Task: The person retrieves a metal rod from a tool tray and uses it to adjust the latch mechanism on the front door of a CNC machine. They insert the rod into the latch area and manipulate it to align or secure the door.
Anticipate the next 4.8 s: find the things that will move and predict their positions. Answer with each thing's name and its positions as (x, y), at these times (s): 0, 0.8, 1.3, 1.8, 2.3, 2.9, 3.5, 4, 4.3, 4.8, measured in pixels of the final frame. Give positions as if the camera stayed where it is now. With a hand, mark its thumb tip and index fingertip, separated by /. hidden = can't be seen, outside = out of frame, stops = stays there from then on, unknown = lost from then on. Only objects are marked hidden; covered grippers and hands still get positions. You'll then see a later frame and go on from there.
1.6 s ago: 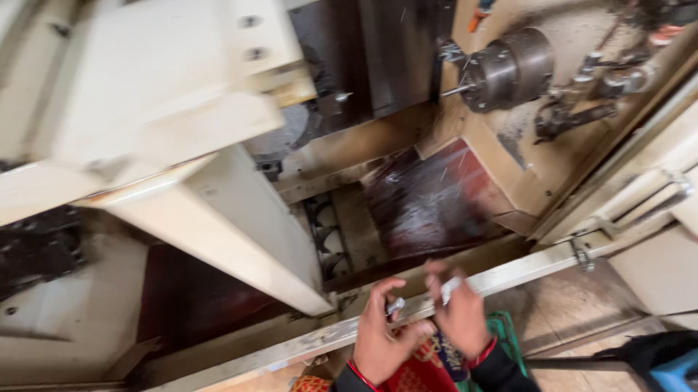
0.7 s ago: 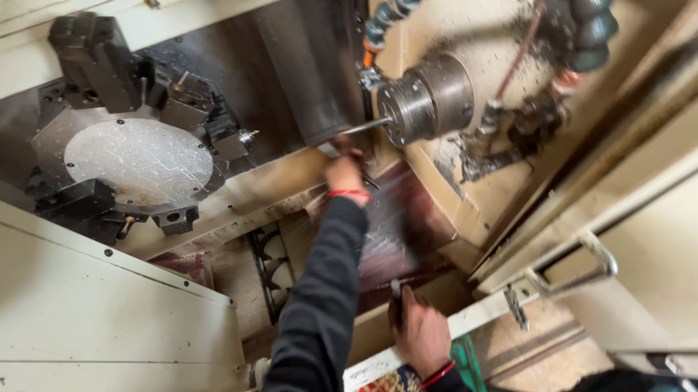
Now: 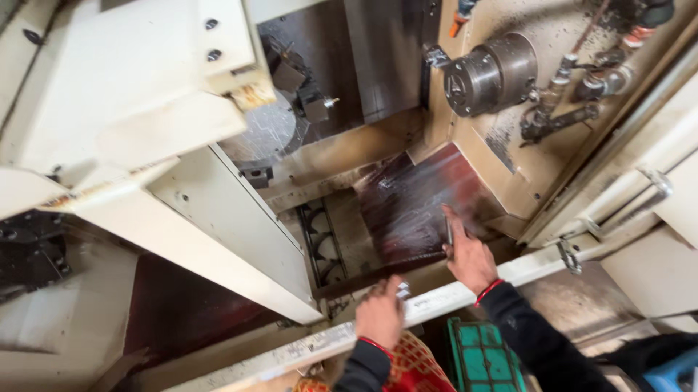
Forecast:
shiny steel rod: (401, 291) (400, 304) (398, 291) (402, 294) (420, 290) (422, 283) (419, 289) (430, 310) (430, 328) outside
shiny steel rod: (401, 286) (399, 288) (399, 275) (403, 279) (418, 279) (417, 273) (413, 280) (430, 307) (428, 331) outside
dull steel rod blank: (448, 230) (440, 94) (444, 94) (447, 95) (450, 96) (450, 96) (450, 96) (450, 96) (450, 96) hidden
cream sliding door with spattered windows: (638, 185) (638, 185) (638, 185) (638, 185) (638, 185) hidden hidden (637, 207) (632, 220) (302, 301)
left hand: (400, 299)/(396, 278) (400, 312)/(393, 288) (396, 301)/(395, 278) (400, 304)/(398, 281) (421, 301)/(413, 279) (419, 294)/(413, 270) (416, 302)/(410, 279) (429, 318)/(423, 296) (431, 339)/(424, 318) outside
right hand: (447, 249)/(448, 206) (430, 119)/(411, 114) unknown

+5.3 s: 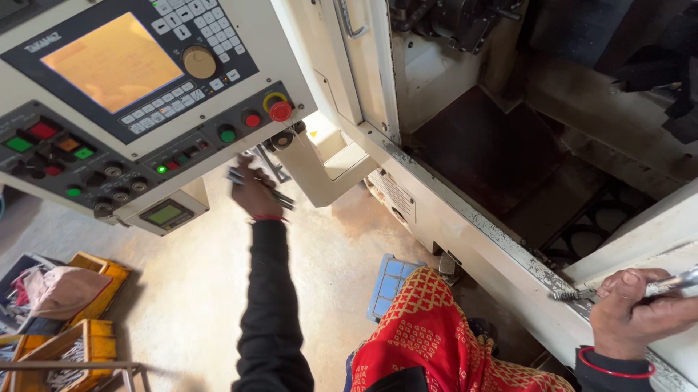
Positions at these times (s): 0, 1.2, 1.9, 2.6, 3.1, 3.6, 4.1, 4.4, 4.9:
shiny steel rod: (262, 188) (378, 44) (579, 187) (642, 255) (670, 257) outside (662, 340) outside outside
shiny steel rod: (264, 185) (381, 39) (584, 181) (649, 249) (677, 252) outside (668, 341) outside outside
cream sliding door with spattered windows: (665, 256) (697, 247) (687, 246) (662, 269) outside outside stops
cream sliding door with warning labels: (351, 60) outside (529, 52) (542, 75) (553, 79) (502, 127) (502, 127) (502, 127) hidden
small dark door latch: (567, 294) hidden hidden hidden hidden hidden outside outside outside
left hand: (240, 159)/(254, 163) (386, 60)/(386, 32) (547, 208)/(620, 176) (629, 279)/(696, 225) (653, 281)/(693, 230) outside (685, 369)/outside outside outside
right hand: (630, 279)/(672, 275) (619, 275)/(636, 278) (633, 281)/(639, 286) (608, 265)/(628, 270) (625, 260)/(677, 274) (600, 320)/(640, 310) outside outside outside

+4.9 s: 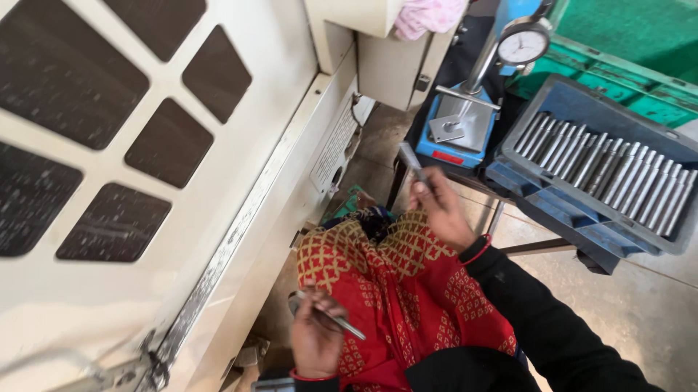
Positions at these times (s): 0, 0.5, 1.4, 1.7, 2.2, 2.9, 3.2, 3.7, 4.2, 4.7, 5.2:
shiny steel rod: (333, 317) (366, 313) (366, 280) (366, 280) (361, 278) (358, 279) (356, 280) (357, 280) (356, 274) (358, 273) (478, 121)
shiny steel rod: (416, 168) (442, 150) (516, 142) (483, 124) (479, 126) (484, 118) (486, 113) (486, 110) (484, 113) (355, 266) (351, 274)
flat notched metal gauge: (446, 128) (452, 135) (551, 163) (546, 174) stops
left hand: (305, 295)/(309, 285) (352, 297)/(350, 277) (360, 271)/(364, 254) (359, 270)/(362, 254) (355, 268)/(358, 250) (349, 268)/(353, 249) (349, 269)/(352, 251) (348, 270)/(352, 251) (346, 268)/(354, 252) (345, 264)/(356, 245) (333, 265)/(340, 246)
right hand: (411, 184)/(409, 179) (448, 147)/(456, 137) (517, 141)/(501, 141) (470, 135)/(472, 129) (464, 140)/(470, 134) (466, 133)/(475, 127) (468, 128)/(477, 124) (468, 127)/(478, 122) (467, 125)/(473, 121) (363, 285)/(355, 252) (467, 131)/(470, 124)

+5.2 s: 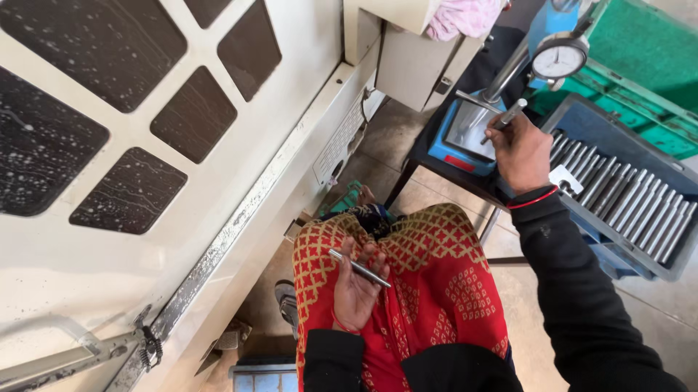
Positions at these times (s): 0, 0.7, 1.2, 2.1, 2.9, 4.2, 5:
shiny steel rod: (504, 121) (502, 126) (506, 110) (393, 221) (529, 191) (398, 245) (392, 265)
shiny steel rod: (360, 268) (359, 269) (357, 270) (368, 270) (540, 190) (392, 254) (380, 278)
flat notched metal gauge: (565, 181) (565, 181) (565, 181) (565, 181) (565, 181) (393, 287) (379, 286)
left hand: (343, 258)/(351, 239) (342, 260)/(350, 243) (340, 261)/(348, 243) (351, 261)/(364, 241) (366, 261)/(382, 242) (372, 266)/(395, 263) (363, 258)/(380, 267)
right hand: (491, 131)/(495, 123) (485, 139)/(495, 132) (489, 124)/(499, 119) (402, 244)/(400, 236) (530, 191)/(521, 190) (397, 269)/(398, 246) (390, 279)/(396, 273)

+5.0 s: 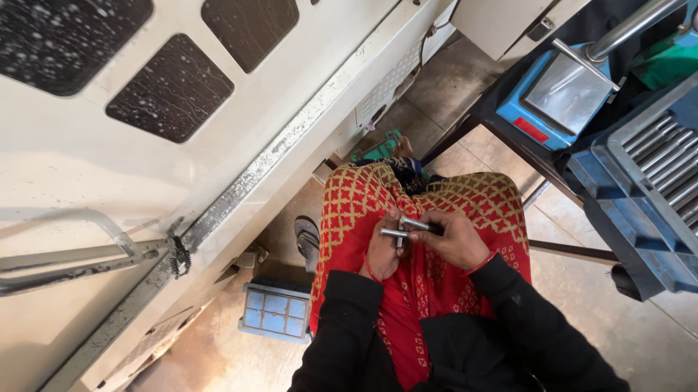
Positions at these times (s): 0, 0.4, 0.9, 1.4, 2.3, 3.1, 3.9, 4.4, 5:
shiny steel rod: (419, 224) (419, 236) (414, 230) (420, 226) (417, 219) (550, 158) (651, 118) outside hidden
shiny steel rod: (404, 234) (407, 240) (401, 231) (404, 230) (404, 227) (564, 162) (663, 123) outside hidden
flat notched metal gauge: (400, 242) (403, 231) (395, 234) (400, 238) (398, 231) (398, 228) (398, 226) (391, 237) (393, 234)
left hand: (390, 210)/(406, 223) (400, 213)/(414, 225) (391, 208)/(403, 213) (398, 208)/(410, 219) (392, 207)/(406, 216) (391, 209)/(404, 218) (392, 210)/(403, 218) (379, 205)/(391, 213) (385, 211)/(397, 219)
right hand: (414, 237)/(421, 233) (400, 255)/(411, 232) (408, 240)/(408, 231) (409, 236)/(416, 234) (414, 231)/(416, 216) (539, 163)/(534, 152) (659, 112)/(654, 110) outside outside

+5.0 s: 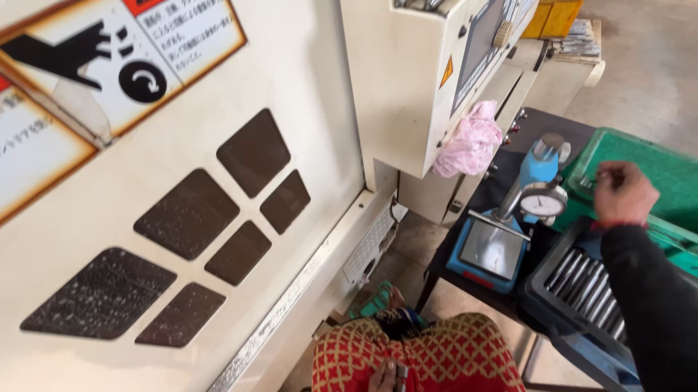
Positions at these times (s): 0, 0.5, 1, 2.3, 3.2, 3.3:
flat notched metal gauge: (400, 377) (404, 376) (409, 378) (417, 371) (447, 292) (455, 273)
left hand: (388, 351)/(401, 359) (395, 355)/(410, 366) (400, 354)/(415, 365) (406, 353)/(418, 357) (441, 292)/(438, 278) (450, 272)/(447, 259)
right hand: (606, 178)/(600, 175) (569, 255)/(589, 240) (591, 258)/(607, 248) (631, 239)/(623, 236) (592, 244)/(595, 240) (591, 244)/(595, 240)

